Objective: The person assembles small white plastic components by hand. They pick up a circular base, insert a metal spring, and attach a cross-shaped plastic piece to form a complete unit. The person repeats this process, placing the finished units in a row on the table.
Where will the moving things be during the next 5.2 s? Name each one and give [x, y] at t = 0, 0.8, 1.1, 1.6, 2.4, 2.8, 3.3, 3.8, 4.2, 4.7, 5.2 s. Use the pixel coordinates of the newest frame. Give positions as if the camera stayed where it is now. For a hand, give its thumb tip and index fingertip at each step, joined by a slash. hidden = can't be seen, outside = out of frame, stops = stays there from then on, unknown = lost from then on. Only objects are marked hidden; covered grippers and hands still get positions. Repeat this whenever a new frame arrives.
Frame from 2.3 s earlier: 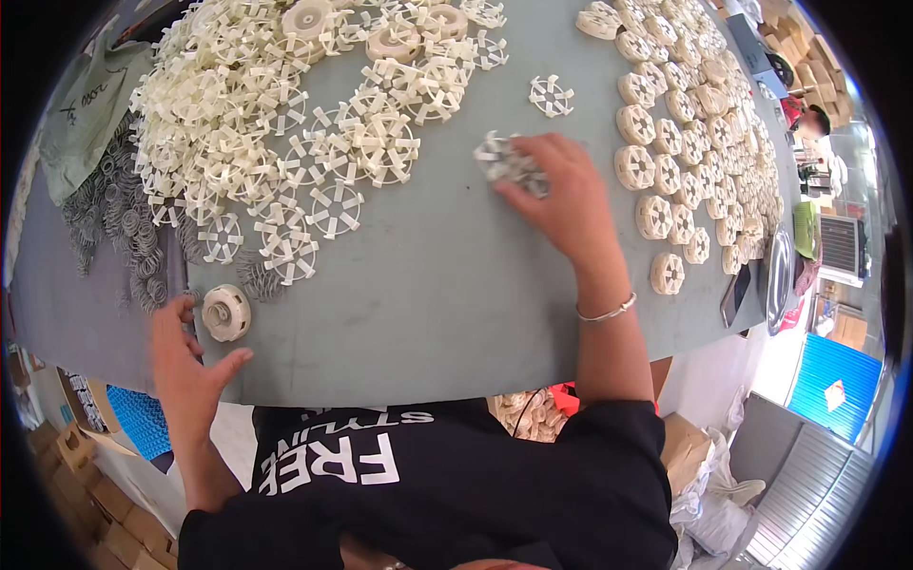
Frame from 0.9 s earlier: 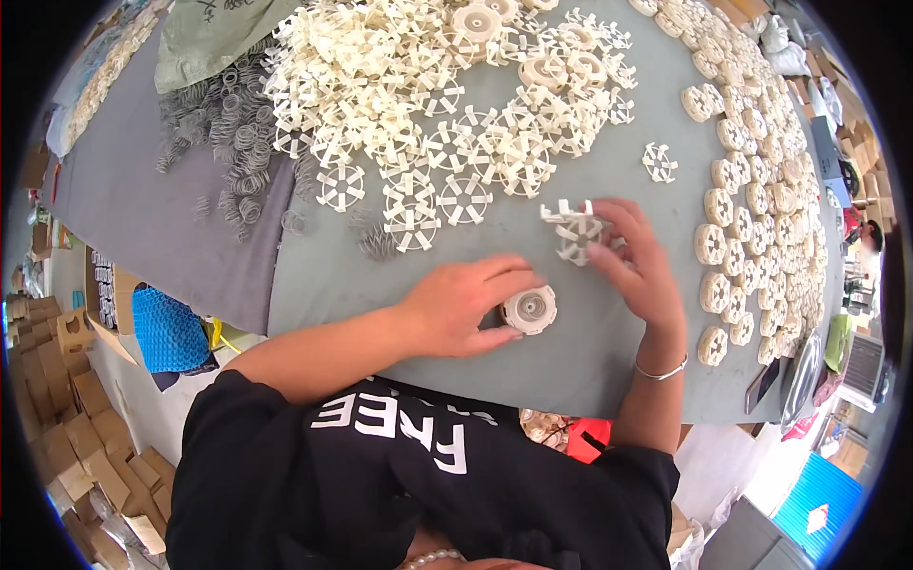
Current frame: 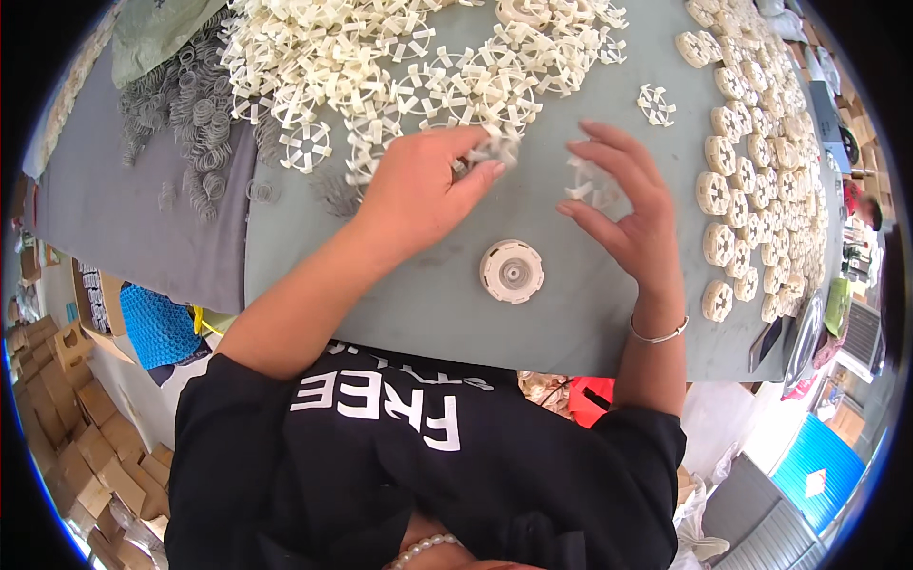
round white plastic base: [511, 271] [505, 269] [513, 277] [570, 239] hidden hidden hidden hidden hidden hidden hidden
white cross-shaped plastic piece: [588, 185] [518, 271] [519, 279] [571, 239] hidden hidden hidden hidden hidden hidden hidden
left hand: [499, 168]/[487, 151] [495, 295]/[505, 237] [496, 291]/[513, 238] [464, 272]/[480, 227] [310, 52]/[318, 14] [324, 153]/[326, 123] [344, 134]/[343, 108] [342, 127]/[348, 101] [346, 130]/[348, 99] [349, 126]/[351, 97] [365, 111]/[360, 93]
right hand: [566, 211]/[578, 150] [542, 297]/[524, 251] [540, 302]/[521, 248] [576, 251]/[594, 193] outside outside outside outside outside outside outside

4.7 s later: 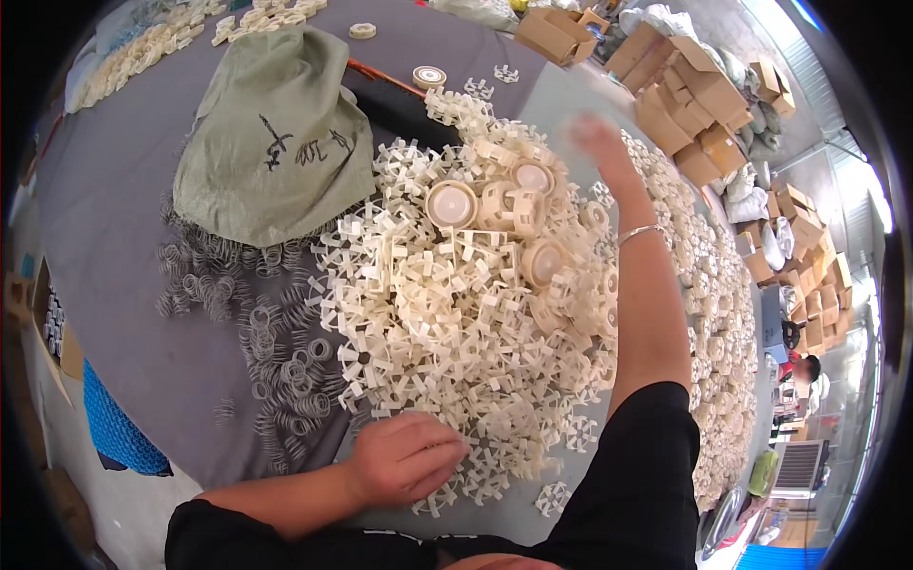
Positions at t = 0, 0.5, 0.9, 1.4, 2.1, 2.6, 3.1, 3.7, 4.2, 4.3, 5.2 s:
round white plastic base: hidden hidden [518, 207] [486, 466] [478, 467] stops
round white plastic base: hidden hidden hidden hidden hidden [554, 207] [405, 378] [403, 387] [411, 444] [414, 444] [433, 437]
round white plastic base: hidden hidden hidden hidden hidden hidden hidden hidden [592, 201] [584, 197] [654, 239]
round white plastic base: hidden hidden hidden hidden hidden hidden [584, 182] [540, 442] stops
left hand: [452, 457]/[468, 448] [463, 444]/[470, 439] [460, 437]/[467, 434] [477, 492]/[498, 456] [470, 474]/[482, 432] [469, 471]/[481, 429] [458, 472]/[475, 445] [416, 409]/[413, 367] [443, 461]/[425, 412] [444, 460]/[428, 412] [452, 444]/[450, 409]
right hand: [573, 145]/[569, 123] [505, 222]/[497, 152] [519, 238]/[513, 176] [535, 229]/[544, 180] [559, 159]/[565, 150] [584, 182]/[576, 167] [590, 190]/[582, 163] [576, 198]/[569, 182] [595, 213]/[601, 183] [585, 220]/[581, 190] [650, 235]/[657, 189]

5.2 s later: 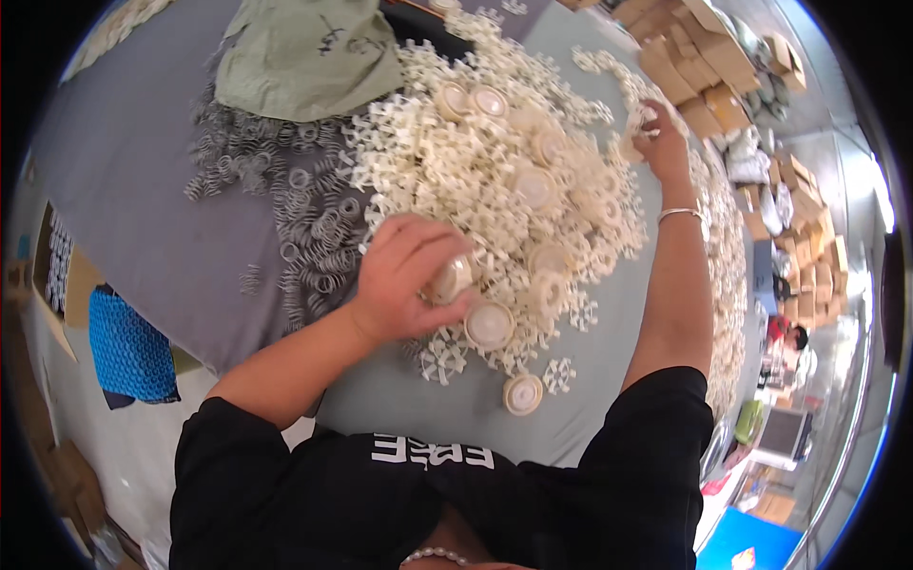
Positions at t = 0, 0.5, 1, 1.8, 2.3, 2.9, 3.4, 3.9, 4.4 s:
round white plastic base: [489, 325] [489, 325] [489, 325] [440, 321] [370, 388] stops
round white plastic base: [448, 276] [461, 417] [432, 408] [428, 415] stops
round white plastic base: [636, 142] [503, 439] [472, 437] stops
round white plastic base: [549, 261] [549, 261] [549, 261] [549, 261] [551, 268] [587, 358] stops
round white plastic base: hidden hidden hidden hidden hidden hidden [598, 236] [603, 240] [621, 270]
left hand: [464, 288]/[464, 245] [469, 430]/[497, 392] [437, 408]/[442, 376] [426, 317]/[431, 286] [411, 518]/[429, 499] outside [375, 536]/[424, 537] [429, 499]/[462, 489] [449, 472]/[478, 458]
right hand: [634, 141]/[639, 103] [520, 451]/[512, 419] [504, 452]/[529, 425] [535, 368]/[538, 361] [550, 264]/[567, 242] [597, 299]/[610, 288] [594, 276]/[600, 265] [599, 256]/[613, 225] [597, 214]/[600, 166]

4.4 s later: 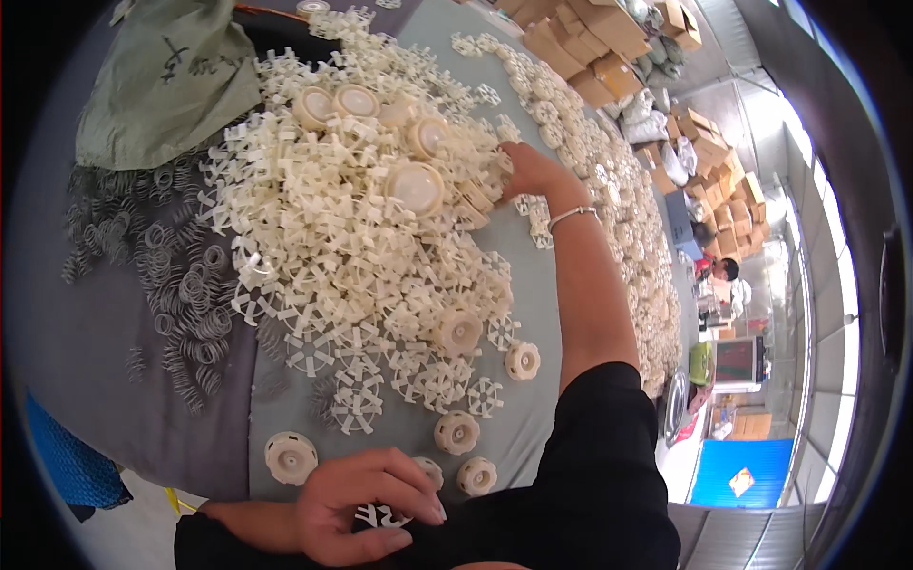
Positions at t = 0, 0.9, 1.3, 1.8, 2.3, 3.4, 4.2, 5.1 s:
round white plastic base: [458, 332] [458, 332] [458, 332] [458, 332] [463, 333] hidden [452, 414] [452, 414]
round white plastic base: [522, 361] [509, 430] [472, 429] stops
round white plastic base: [496, 168] [510, 368] stops
round white plastic base: [537, 256] [576, 301] [576, 301] [569, 296] [528, 350] [535, 356] stops
round white plastic base: hidden [530, 297] [542, 291] [531, 389] stops
bunch of metal springs: hidden hidden hidden hidden hidden [240, 373] [424, 386] [420, 403]
metal coil spring: hidden hidden hidden hidden hidden hidden [498, 361] [522, 398]
left hand: [403, 540]/[431, 516] [436, 433]/[437, 425] [450, 443]/[457, 436] [467, 381]/[478, 363] [429, 328]/[470, 302] [236, 368]/[249, 349] [445, 350]/[448, 341] [450, 366]/[453, 373]
right hand: [500, 202]/[496, 151] [513, 405]/[530, 367] [518, 284]/[535, 261] [566, 309]/[573, 295] [521, 371]/[536, 341] [320, 378]/[300, 363] [486, 377]/[496, 346] [518, 387]/[532, 384]

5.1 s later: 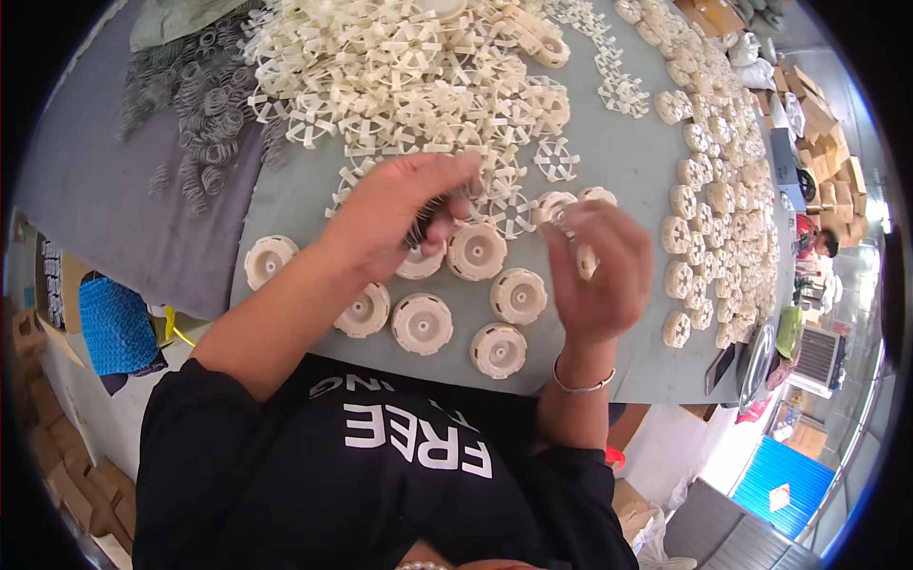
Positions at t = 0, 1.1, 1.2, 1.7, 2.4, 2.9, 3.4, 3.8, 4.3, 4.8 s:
bunch of metal springs: [428, 218] [460, 250] [468, 248] [480, 248] [470, 263] [470, 241] [498, 249] [488, 273] [502, 283] [517, 287]
metal coil spring: [562, 225] [615, 237] [605, 223] [565, 214] stops
left hand: [466, 170]/[476, 188] [500, 249]/[516, 239] [493, 233]/[516, 227] [506, 249]/[517, 240] [489, 259]/[514, 246] [490, 249]/[514, 224] [499, 264]/[507, 236] [506, 254]/[491, 272] [518, 264]/[481, 288] [527, 264]/[487, 298]
right hand: [563, 221]/[577, 206] [578, 257]/[602, 209] [590, 235]/[608, 214] [558, 227]/[572, 204] [603, 268]/[612, 258] [566, 225]/[577, 211] [517, 269]/[524, 238] [510, 287]/[521, 275] [528, 286]/[542, 273] [537, 306]/[553, 274]

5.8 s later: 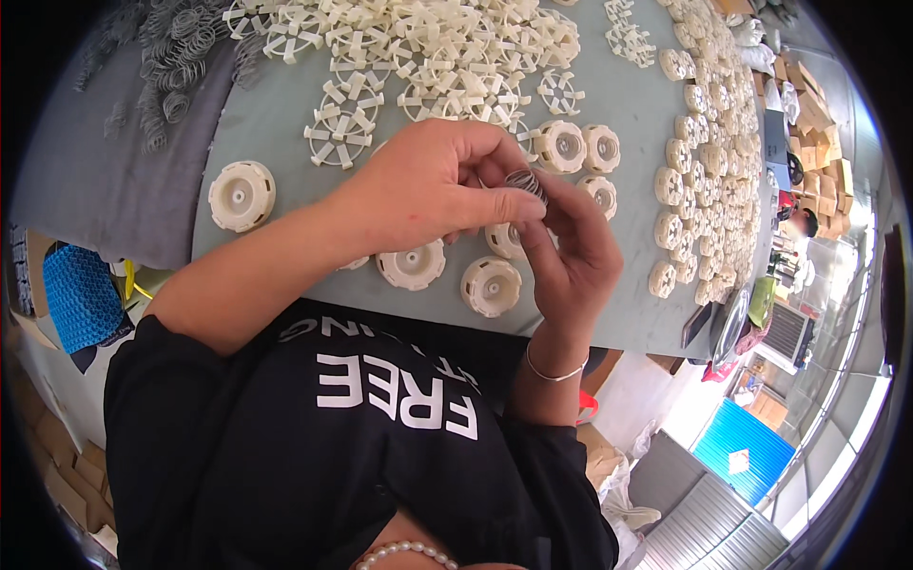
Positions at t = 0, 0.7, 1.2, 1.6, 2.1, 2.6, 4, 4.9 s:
bunch of metal springs: [522, 190] [520, 197] [509, 133] [472, 137] [402, 174] [432, 196] [402, 262] hidden
metal coil spring: hidden [556, 197] [501, 178] [543, 188] [481, 179] hidden [476, 176] [476, 176]
metal coil spring: hidden hidden hidden hidden hidden hidden [519, 283] [494, 283]
left hand: [521, 218]/[525, 181] [522, 185]/[512, 178] [501, 123]/[503, 107] [461, 155]/[474, 123] [397, 188]/[410, 158] [417, 178]/[431, 167] [385, 279]/[417, 244] [450, 335]/[490, 290]
right hand: [510, 222]/[540, 177] [550, 211]/[582, 188] [497, 197]/[505, 167] [528, 198]/[543, 171] [480, 192]/[490, 170] [435, 213]/[455, 166] [517, 302]/[527, 291] [495, 300]/[511, 289]

